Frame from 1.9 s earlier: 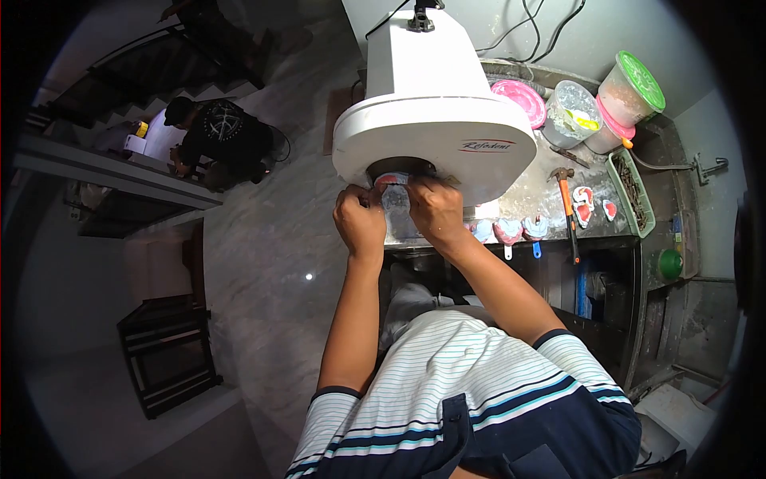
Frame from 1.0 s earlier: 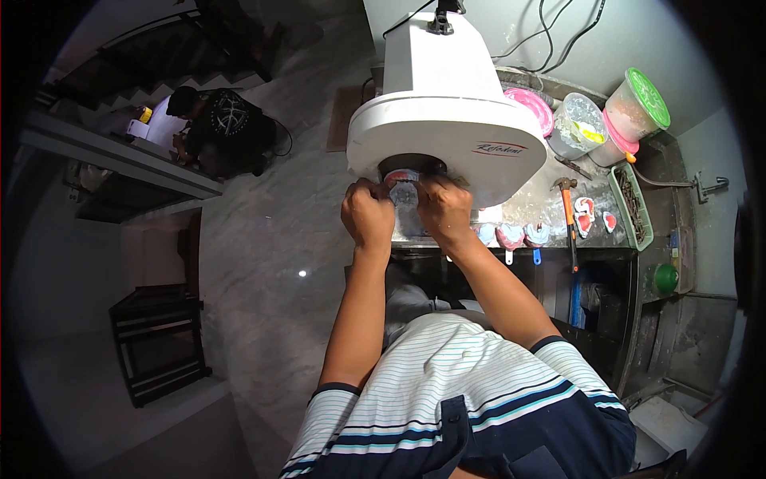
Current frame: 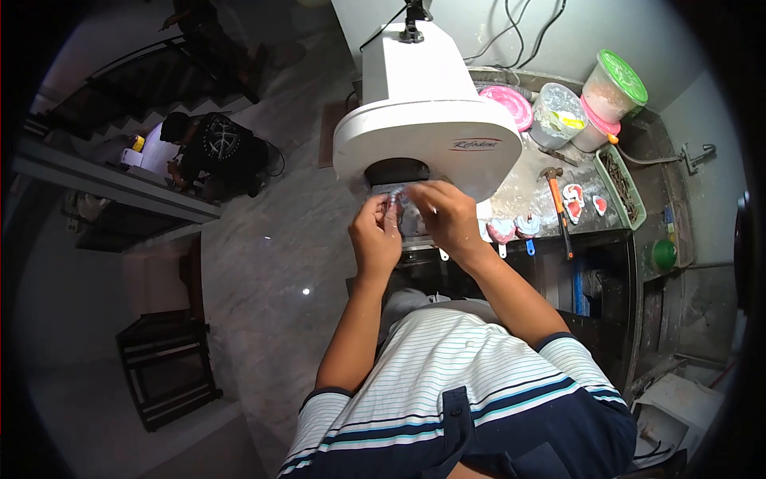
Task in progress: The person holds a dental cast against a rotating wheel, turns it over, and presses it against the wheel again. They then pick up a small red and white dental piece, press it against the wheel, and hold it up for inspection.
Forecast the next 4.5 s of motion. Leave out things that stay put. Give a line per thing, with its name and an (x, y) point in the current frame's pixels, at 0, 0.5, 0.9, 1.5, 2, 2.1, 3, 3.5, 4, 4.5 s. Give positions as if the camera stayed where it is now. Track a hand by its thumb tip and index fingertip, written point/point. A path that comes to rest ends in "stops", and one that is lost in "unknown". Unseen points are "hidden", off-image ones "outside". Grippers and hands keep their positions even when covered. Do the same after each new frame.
small dental cast with red wax arch: (395, 199) (427, 209) (433, 216) (405, 199) (390, 189) (390, 188) (387, 190) (403, 203) (392, 208) (378, 185)
left hand: (397, 206)/(391, 200) (429, 212)/(427, 206) (424, 204)/(429, 209) (405, 198)/(403, 206) (392, 181)/(403, 193) (390, 182)/(400, 192) (388, 183)/(391, 191) (403, 205)/(408, 201) (387, 207)/(377, 203) (379, 193)/(368, 195)
right hand: (414, 200)/(411, 191) (428, 213)/(432, 223) (431, 213)/(436, 226) (473, 213)/(482, 209) (412, 187)/(415, 197) (412, 185)/(413, 195) (411, 185)/(416, 200) (408, 209)/(411, 211) (402, 215)/(404, 211) (392, 187)/(389, 192)

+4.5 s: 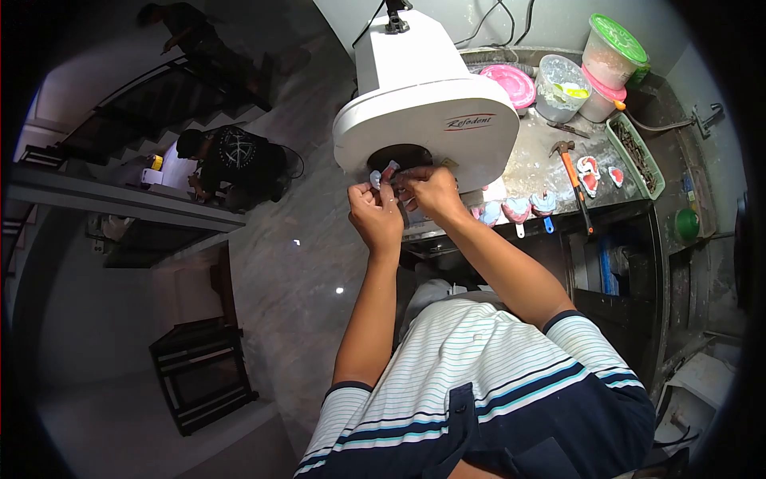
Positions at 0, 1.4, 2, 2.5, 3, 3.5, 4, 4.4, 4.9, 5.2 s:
small dental cast with red wax arch: (385, 175) (394, 194) (396, 201) (397, 201) (403, 200) (452, 219) (464, 234) (479, 226) (484, 216) (492, 225)
left hand: (386, 182)/(376, 185) (391, 198)/(381, 191) (386, 201)/(392, 204) (390, 202)/(398, 213) (397, 204)/(386, 182) (448, 224)/(458, 196) (452, 223)/(467, 201) (467, 215)/(479, 189) (488, 201)/(498, 168) (506, 214)/(512, 183)
right hand: (399, 175)/(397, 181) (407, 179)/(404, 187) (409, 195)/(404, 195) (407, 195)/(404, 197) (424, 200)/(416, 198) (459, 219)/(452, 218) (477, 229)/(472, 242) (485, 247)/(482, 237) (474, 247)/(486, 233) (468, 261)/(497, 244)

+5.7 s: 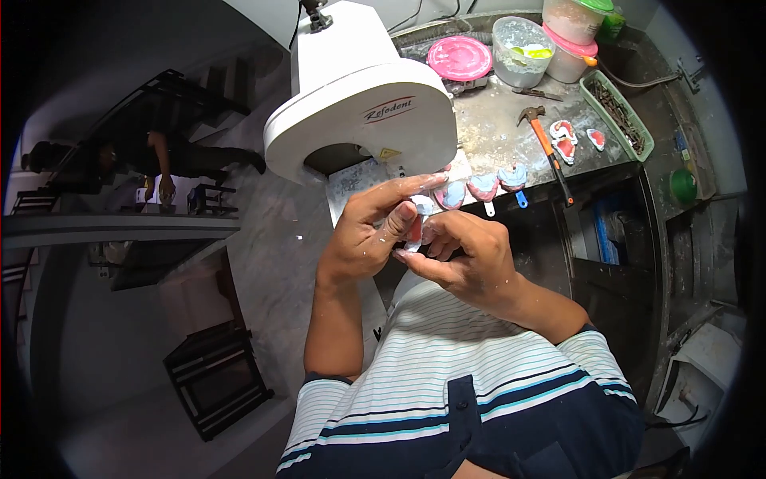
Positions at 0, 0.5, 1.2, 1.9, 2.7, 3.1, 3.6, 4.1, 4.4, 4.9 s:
small dental cast with red wax arch: (418, 224) (462, 222) (471, 218) (439, 211) (424, 219) (428, 229) (430, 240) (427, 241) (430, 240) (436, 235)
left hand: (417, 208)/(435, 180) (463, 203)/(475, 190) (458, 202)/(467, 189) (426, 212)/(427, 196) (421, 237)/(413, 205) (423, 252)/(415, 219) (437, 265)/(425, 243) (435, 267)/(420, 244) (440, 269)/(429, 245) (449, 267)/(446, 245)
right hand: (406, 258)/(431, 242) (446, 259)/(458, 242) (458, 248)/(466, 240) (430, 250)/(437, 236) (446, 221)/(440, 199) (450, 212)/(437, 202) (440, 215)/(424, 210) (435, 221)/(420, 211) (436, 222)/(422, 210) (442, 220)/(428, 205)

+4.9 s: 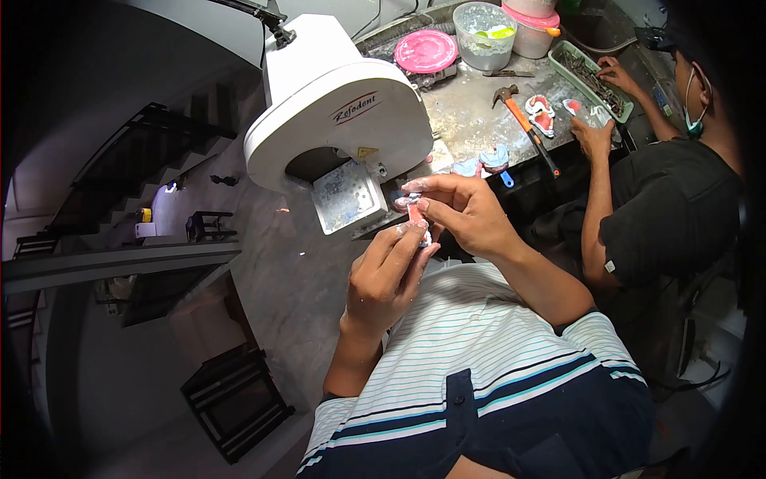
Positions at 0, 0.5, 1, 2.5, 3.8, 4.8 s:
small dental cast with red wax arch: (416, 219) (418, 216) (454, 175) hidden (456, 121) (456, 121)
larger dental cast with red gums and teeth: (537, 105) (537, 105) (537, 105) (479, 112) (328, 184) (327, 182)
left hand: (433, 249)/(424, 226) (440, 247)/(440, 221) (441, 251)/(426, 208) (356, 224)/(341, 205) (323, 193)/(316, 195) (325, 195)/(316, 211)
right hand: (419, 203)/(404, 192) (418, 204)/(405, 199) (459, 149)/(456, 152) (482, 116)/(487, 100) (335, 209)/(343, 174) (338, 202)/(340, 169)

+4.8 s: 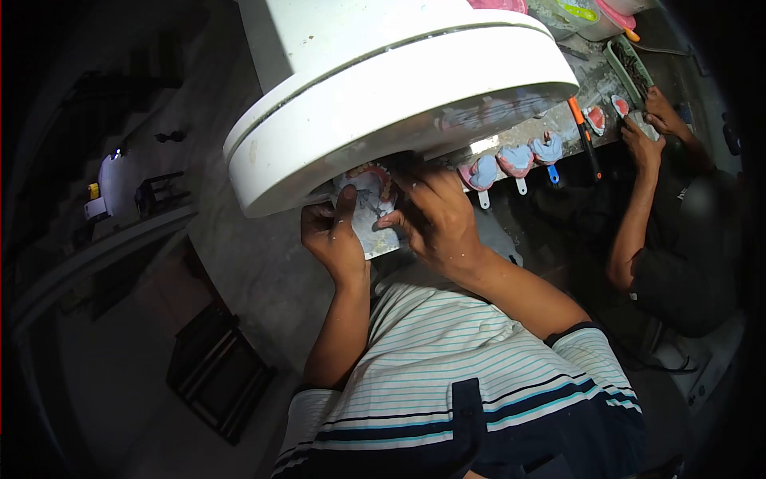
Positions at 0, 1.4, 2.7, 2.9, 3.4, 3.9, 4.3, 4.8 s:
larger dental cast with red gums and teeth: (369, 187) (363, 185) (354, 204) (355, 208) (356, 195) (353, 194) stops
left hand: (348, 191)/(333, 213) (341, 186)/(346, 186) (355, 219)/(338, 207) (363, 224)/(340, 213) (367, 216)/(341, 218) (359, 210)/(340, 220) (354, 210)/(341, 220) (346, 201)/(342, 219)
right hand: (387, 219)/(396, 172) (387, 216)/(393, 169) (377, 228)/(398, 194) (382, 223)/(392, 181) (396, 193)/(381, 170) (392, 198)/(379, 173) (391, 196)/(382, 175) (384, 201)/(372, 175)

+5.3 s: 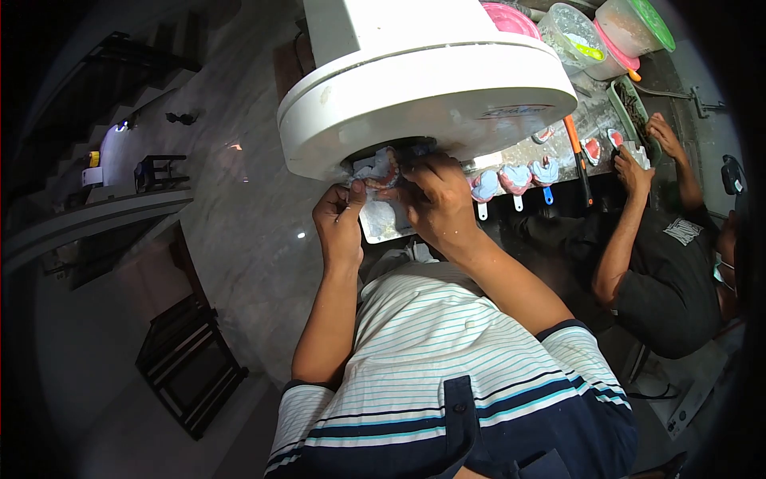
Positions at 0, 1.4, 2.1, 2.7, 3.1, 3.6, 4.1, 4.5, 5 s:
larger dental cast with red gums and teeth: (377, 170) (386, 174) (382, 172) (384, 170) (383, 171) (386, 171) (385, 186) (384, 185) (376, 178)
left hand: (356, 183)/(357, 202) (381, 192)/(357, 208) (377, 190)/(362, 204) (377, 187)/(364, 203) (376, 186)/(361, 206) (376, 186)/(364, 202) (365, 199)/(354, 206) (394, 202)/(366, 191) (384, 191)/(360, 174)
right hand: (406, 191)/(406, 171) (397, 197)/(417, 175) (400, 194)/(416, 173) (400, 191)/(414, 167) (400, 189)/(416, 166) (403, 188)/(415, 163) (400, 212)/(412, 194) (402, 208)/(408, 190) (389, 207)/(389, 191)

